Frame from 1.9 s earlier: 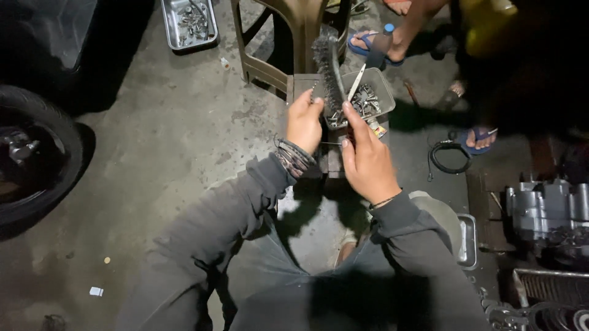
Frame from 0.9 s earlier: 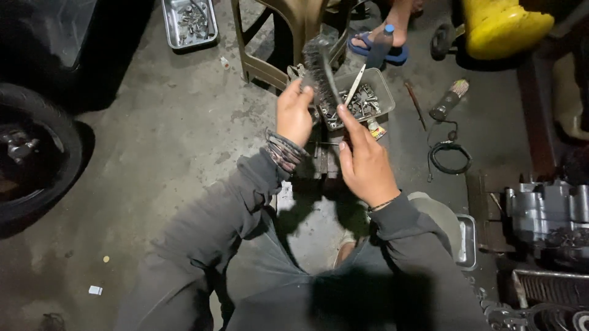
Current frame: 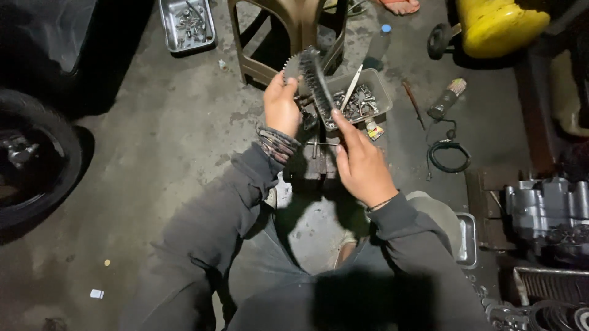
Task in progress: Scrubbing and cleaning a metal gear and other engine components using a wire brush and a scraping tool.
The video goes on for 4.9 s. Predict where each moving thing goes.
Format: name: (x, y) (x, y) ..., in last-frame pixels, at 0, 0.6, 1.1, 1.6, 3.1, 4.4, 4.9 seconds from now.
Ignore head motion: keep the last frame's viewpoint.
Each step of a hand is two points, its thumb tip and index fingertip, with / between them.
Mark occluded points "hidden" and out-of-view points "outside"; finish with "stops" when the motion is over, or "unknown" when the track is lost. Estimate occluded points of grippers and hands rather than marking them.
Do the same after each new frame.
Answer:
round toothed metal gear: (296, 72) (314, 86) (322, 93) (320, 91) (304, 75) (312, 84) (312, 85)
wire brush with red handle: (321, 95) (331, 85) (333, 81) (337, 83) (329, 90) (334, 88) (329, 92)
left hand: (290, 80)/(295, 69) (312, 94)/(316, 80) (320, 103)/(324, 90) (317, 99)/(323, 86) (298, 84)/(302, 70) (307, 93)/(311, 81) (307, 92)/(306, 82)
right hand: (345, 148)/(336, 114) (349, 143)/(343, 107) (347, 140)/(341, 102) (350, 142)/(347, 107) (349, 146)/(343, 110) (349, 146)/(344, 107) (349, 148)/(340, 108)

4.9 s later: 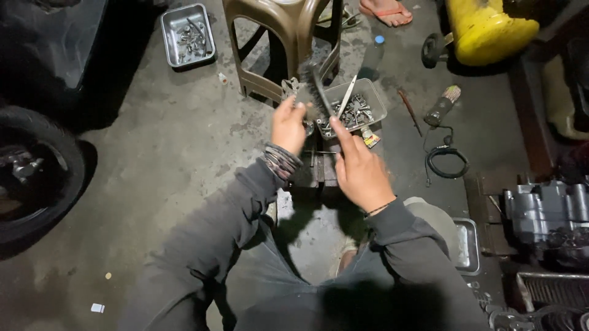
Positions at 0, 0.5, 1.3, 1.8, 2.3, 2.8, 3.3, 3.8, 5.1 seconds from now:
round toothed metal gear: (306, 97) (297, 91) (294, 88) (293, 87) (272, 71) (286, 74) (298, 88) (293, 87) (316, 107)
left hand: (301, 104)/(300, 94) (292, 98)/(296, 86) (290, 96)/(291, 82) (289, 94)/(292, 80) (260, 77)/(263, 64) (274, 82)/(278, 68) (294, 96)/(297, 82) (286, 94)/(293, 83) (313, 114)/(317, 102)

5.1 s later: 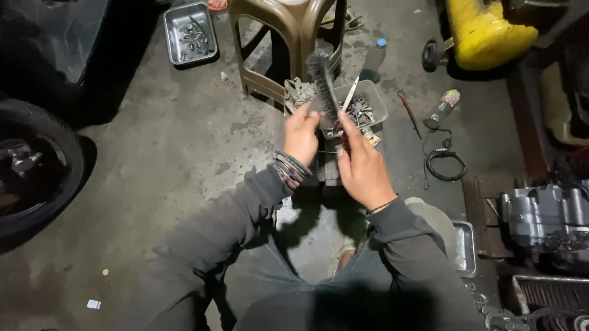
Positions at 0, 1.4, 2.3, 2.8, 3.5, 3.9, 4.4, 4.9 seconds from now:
round toothed metal gear: (318, 107) (319, 102) (308, 98) (300, 93) (313, 99) (325, 105) (315, 99) (301, 94)
wire brush with red handle: (329, 97) (333, 96) (324, 103) (320, 105) (329, 96) (339, 91) (329, 99) (320, 106)
left hand: (315, 114)/(318, 103) (317, 110)/(319, 100) (304, 105)/(306, 92) (294, 97)/(299, 87) (309, 106)/(312, 94) (321, 111)/(324, 98) (308, 105)/(308, 95) (298, 100)/(302, 89)

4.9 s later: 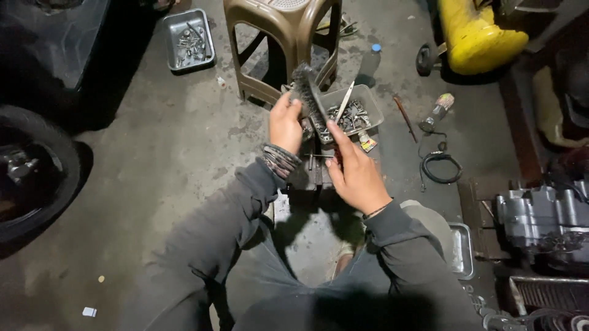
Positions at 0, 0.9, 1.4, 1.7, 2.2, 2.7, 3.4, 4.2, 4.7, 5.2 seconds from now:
round toothed metal gear: (298, 97) (296, 98) (292, 92) (316, 105) (323, 114) (318, 108) (309, 101) (325, 111) (321, 107) (315, 98)
wire brush with red handle: (317, 109) (317, 109) (317, 110) (330, 101) (332, 97) (329, 101) (326, 109) (338, 95) (349, 91) (337, 98)
left hand: (295, 103)/(299, 92) (292, 102)/(295, 94) (285, 97)/(288, 87) (309, 113)/(313, 100) (320, 120)/(323, 107) (313, 113)/(317, 102) (303, 107)/(301, 97) (319, 118)/(322, 105) (309, 111)/(314, 97) (306, 104)/(309, 90)
right hand: (334, 161)/(330, 121) (335, 163)/(332, 123) (333, 163)/(329, 121) (339, 157)/(343, 114) (339, 157)/(345, 114) (337, 158)/(341, 113) (334, 165)/(338, 119) (340, 154)/(349, 110) (345, 150)/(361, 106) (342, 152)/(348, 111)

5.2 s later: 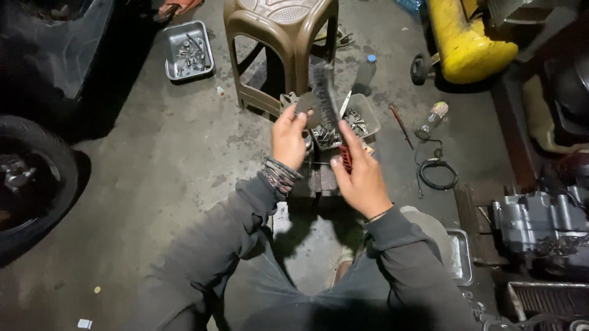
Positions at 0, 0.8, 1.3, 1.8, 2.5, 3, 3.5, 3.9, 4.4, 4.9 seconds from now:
wire brush with red handle: (331, 109) (327, 109) (322, 113) (334, 108) (351, 100) (353, 96) (351, 96) (348, 98) (353, 108) (329, 106)
left hand: (301, 115)/(305, 101) (300, 115)/(304, 104) (298, 117)/(303, 109) (299, 117)/(303, 108) (293, 112)/(295, 102) (289, 110)/(293, 100) (291, 113)/(293, 101) (295, 119)/(299, 107) (297, 117)/(300, 108) (299, 121)/(301, 111)
right hand: (337, 161)/(342, 121) (340, 164)/(338, 127) (341, 159)/(334, 128) (350, 155)/(342, 120) (359, 152)/(357, 121) (360, 148)/(359, 115) (361, 150)/(359, 116) (357, 151)/(356, 115) (359, 142)/(365, 113) (347, 150)/(347, 119)

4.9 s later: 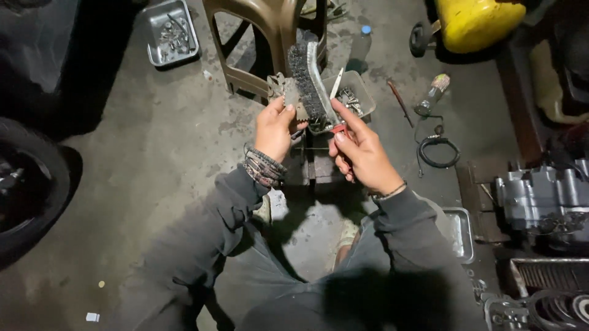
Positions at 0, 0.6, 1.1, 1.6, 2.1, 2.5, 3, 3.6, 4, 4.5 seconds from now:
round toothed metal gear: (294, 99) (301, 100) (301, 94) (314, 108) (349, 127) (322, 106) (301, 96) (298, 91) (298, 92) (306, 96)
wire brush with red handle: (318, 89) (334, 92) (349, 86) (354, 80) (389, 75) (377, 71) (314, 100) (314, 99) (339, 89) (333, 90)
left hand: (290, 107)/(292, 96) (289, 105)/(292, 95) (289, 101)/(289, 89) (300, 108)/(301, 97) (337, 136)/(342, 124) (309, 115)/(315, 109) (295, 104)/(301, 97) (288, 99)/(293, 90) (287, 101)/(292, 91) (292, 104)/(289, 92)
right hand: (340, 135)/(338, 102) (346, 140)/(351, 102) (353, 133)/(362, 98) (354, 129)/(364, 94) (367, 123)/(398, 89) (360, 127)/(384, 91) (335, 149)/(324, 118) (335, 146)/(326, 115) (348, 142)/(348, 108) (347, 145)/(341, 108)

